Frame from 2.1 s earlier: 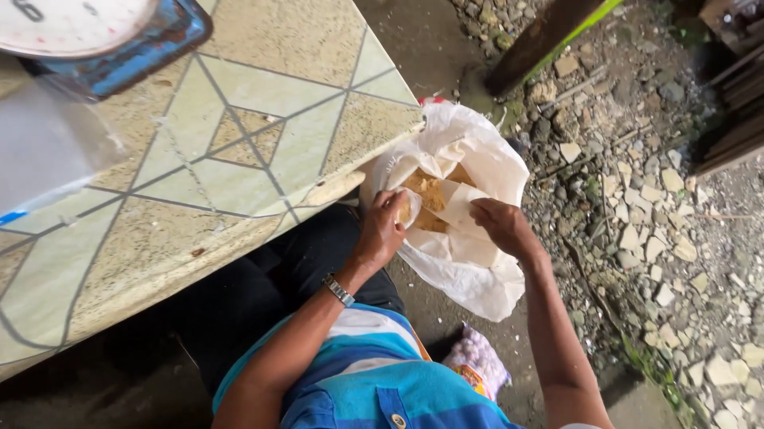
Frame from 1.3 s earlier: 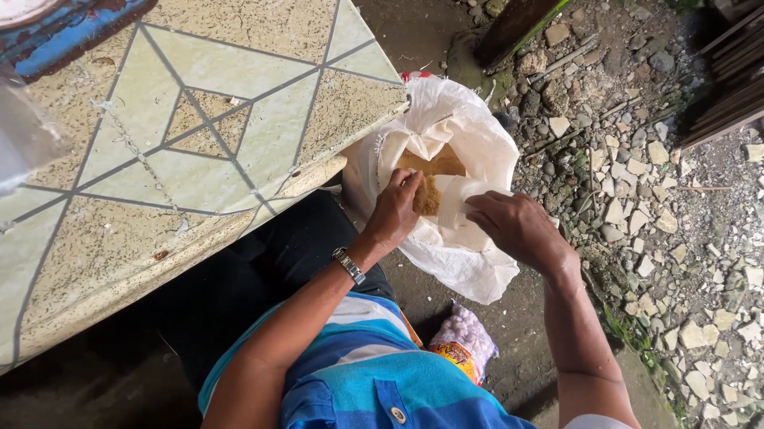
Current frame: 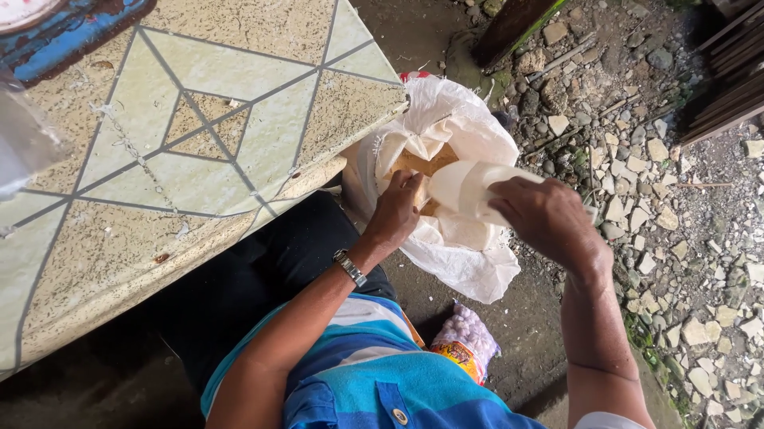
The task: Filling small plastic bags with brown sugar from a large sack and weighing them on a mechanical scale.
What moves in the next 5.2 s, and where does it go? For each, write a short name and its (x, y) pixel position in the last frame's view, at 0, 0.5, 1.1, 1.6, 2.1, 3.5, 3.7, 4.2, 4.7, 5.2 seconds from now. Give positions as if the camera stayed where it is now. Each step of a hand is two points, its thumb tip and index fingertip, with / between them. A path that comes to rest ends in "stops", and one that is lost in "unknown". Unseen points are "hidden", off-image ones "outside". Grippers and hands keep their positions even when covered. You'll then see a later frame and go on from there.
white plastic scoop: (475, 191) (427, 183) (421, 181) (467, 202) (464, 197) (455, 193) (456, 189) (461, 189) (452, 187) (421, 179)
small clear plastic bag of brown sugar: (419, 193) (390, 187) (382, 189) (398, 189) (413, 192) (417, 195) (416, 191) (412, 189) (394, 187) (388, 192)
left hand: (417, 207)/(422, 174) (380, 203)/(387, 169) (371, 207)/(377, 172) (390, 207)/(396, 171) (408, 207)/(413, 170) (413, 201)/(421, 171) (408, 202)/(415, 169) (409, 202)/(416, 168) (385, 198)/(396, 175) (376, 194)/(374, 188)
right hand: (493, 203)/(496, 201) (429, 188)/(433, 189) (423, 180)/(424, 175) (491, 210)/(483, 200) (472, 212)/(466, 203) (454, 197)/(454, 192) (458, 193)/(457, 188) (464, 193)/(465, 187) (459, 194)/(460, 194) (417, 182)/(424, 184)

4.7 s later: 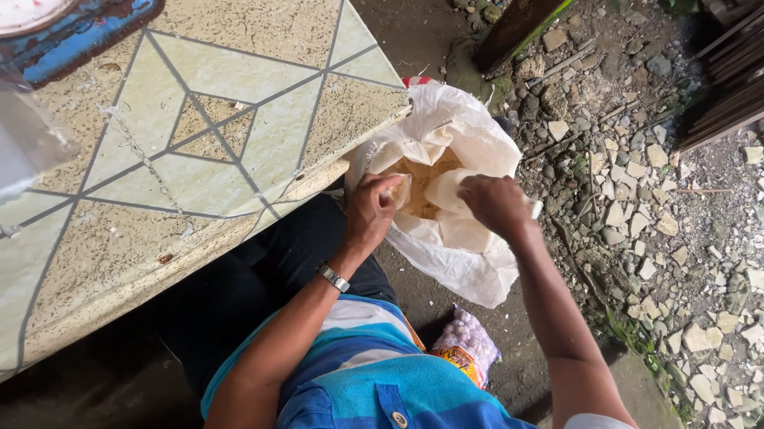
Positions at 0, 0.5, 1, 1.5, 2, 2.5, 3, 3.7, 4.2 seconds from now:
white plastic scoop: (456, 191) (424, 183) (438, 188) (455, 199) (486, 212) (476, 216) (479, 206) (466, 197) (465, 199)
small clear plastic bag of brown sugar: (399, 191) (393, 195) (391, 197) (403, 195) (422, 192) (429, 194) (435, 196) (432, 194) (430, 193)
left hand: (390, 201)/(401, 178) (381, 198)/(378, 191) (375, 198)/(371, 191) (394, 185)/(390, 188) (420, 165)/(415, 171) (434, 171)/(428, 176) stops
right hand: (463, 198)/(464, 198) (420, 186)/(427, 188) (446, 190)/(445, 185) (471, 214)/(471, 208) (517, 236)/(517, 223) (488, 233)/(483, 221) (476, 226)/(474, 220) (468, 204)/(469, 200) (475, 200)/(474, 194)

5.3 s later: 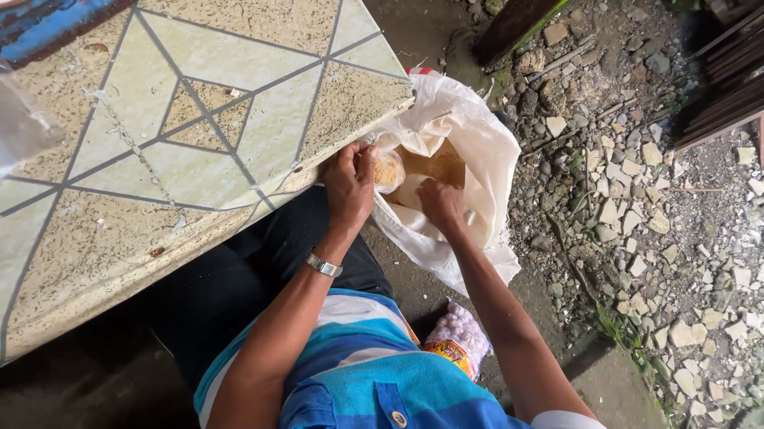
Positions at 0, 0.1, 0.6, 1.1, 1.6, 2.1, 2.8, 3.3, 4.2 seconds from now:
white plastic scoop: (414, 191) (419, 187) (440, 187) (491, 201) (482, 211) (481, 208) (483, 190) (491, 182) (455, 183)
small clear plastic bag of brown sugar: (387, 172) (384, 174) (388, 179) (413, 184) (422, 186) (431, 193) (444, 191) (441, 183) (408, 190)
left hand: (375, 147)/(371, 150) (371, 148)/(367, 151) (377, 153)/(372, 157) (408, 158)/(401, 163) (422, 160)/(414, 165) (433, 166)/(428, 172) (446, 167)/(441, 172) (437, 161)/(432, 167) (397, 171)/(394, 175)
right hand: (417, 195)/(422, 195) (422, 187)/(425, 186) (445, 191)/(445, 188) (525, 228)/(523, 217) (489, 236)/(488, 222) (479, 230)/(478, 218) (483, 194)/(482, 191) (492, 186)/(490, 179) (461, 191)/(465, 191)

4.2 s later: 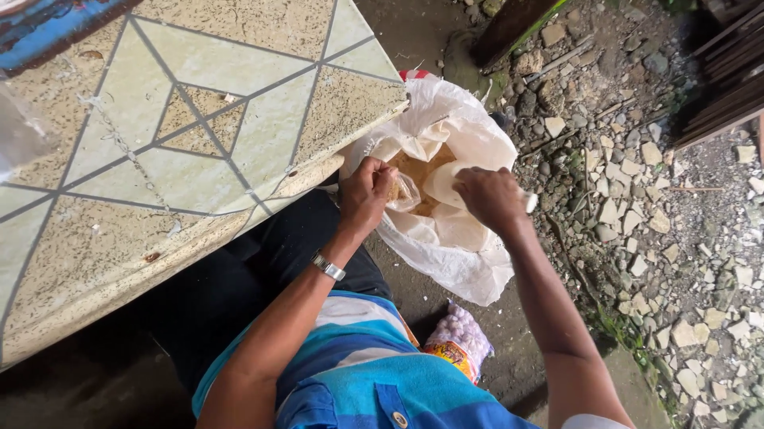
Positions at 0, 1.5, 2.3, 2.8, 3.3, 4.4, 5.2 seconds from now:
white plastic scoop: (451, 184) (482, 206) (474, 202) (454, 188) (449, 183) (509, 187) (422, 190)
small clear plastic bag of brown sugar: (403, 191) (407, 189) (426, 190) (423, 189) (422, 189) (410, 194) (383, 185)
left hand: (392, 172)/(389, 175) (400, 164)/(398, 168) (426, 167)/(424, 171) (426, 170)/(423, 174) (422, 168)/(420, 171) (403, 173)/(397, 173) (363, 164)/(361, 168)
right hand: (458, 191)/(462, 191) (515, 228)/(514, 217) (471, 218)/(469, 207) (455, 193)/(455, 190) (452, 185)/(459, 181) (527, 176)/(523, 170) (424, 192)/(426, 191)

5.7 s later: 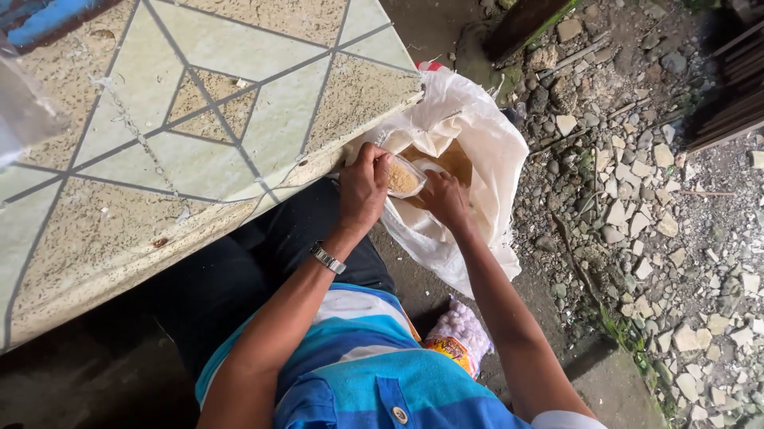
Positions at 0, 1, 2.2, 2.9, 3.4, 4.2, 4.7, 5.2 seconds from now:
white plastic scoop: (429, 175) hidden (401, 189) stops
small clear plastic bag of brown sugar: (402, 178) (417, 182) (509, 200) (610, 178) (612, 190) (628, 167) (644, 135) (589, 166)
left hand: (387, 153)/(386, 156) (412, 161)/(411, 160) (465, 178)/(474, 119) (441, 189)/(444, 157) (528, 223)/(515, 158) (466, 162)/(480, 211) (456, 207)/(470, 173) (454, 180)/(489, 175)
right hand: (421, 190)/(423, 173) (414, 172)/(423, 178) (594, 202)/(581, 206) outside outside outside outside outside

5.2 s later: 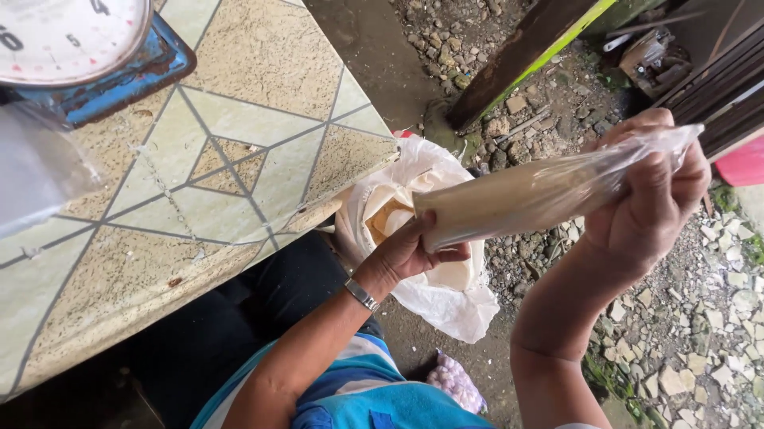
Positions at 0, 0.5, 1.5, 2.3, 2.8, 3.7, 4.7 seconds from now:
small clear plastic bag of brown sugar: (531, 194) (497, 185) (484, 165) (516, 182) (478, 209) (502, 202) (462, 182)
left hand: (433, 215)/(461, 212) (405, 205)/(445, 212) (403, 190)/(418, 176) (406, 198)/(433, 197) (400, 210)/(431, 208) (398, 213)/(438, 226) (361, 205)/(405, 198)
right hand: (648, 154)/(641, 155) (590, 119)/(597, 144) (663, 106)/(651, 118) (639, 256)/(588, 126) (656, 179)/(614, 186) outside/(704, 166) outside/(666, 102)

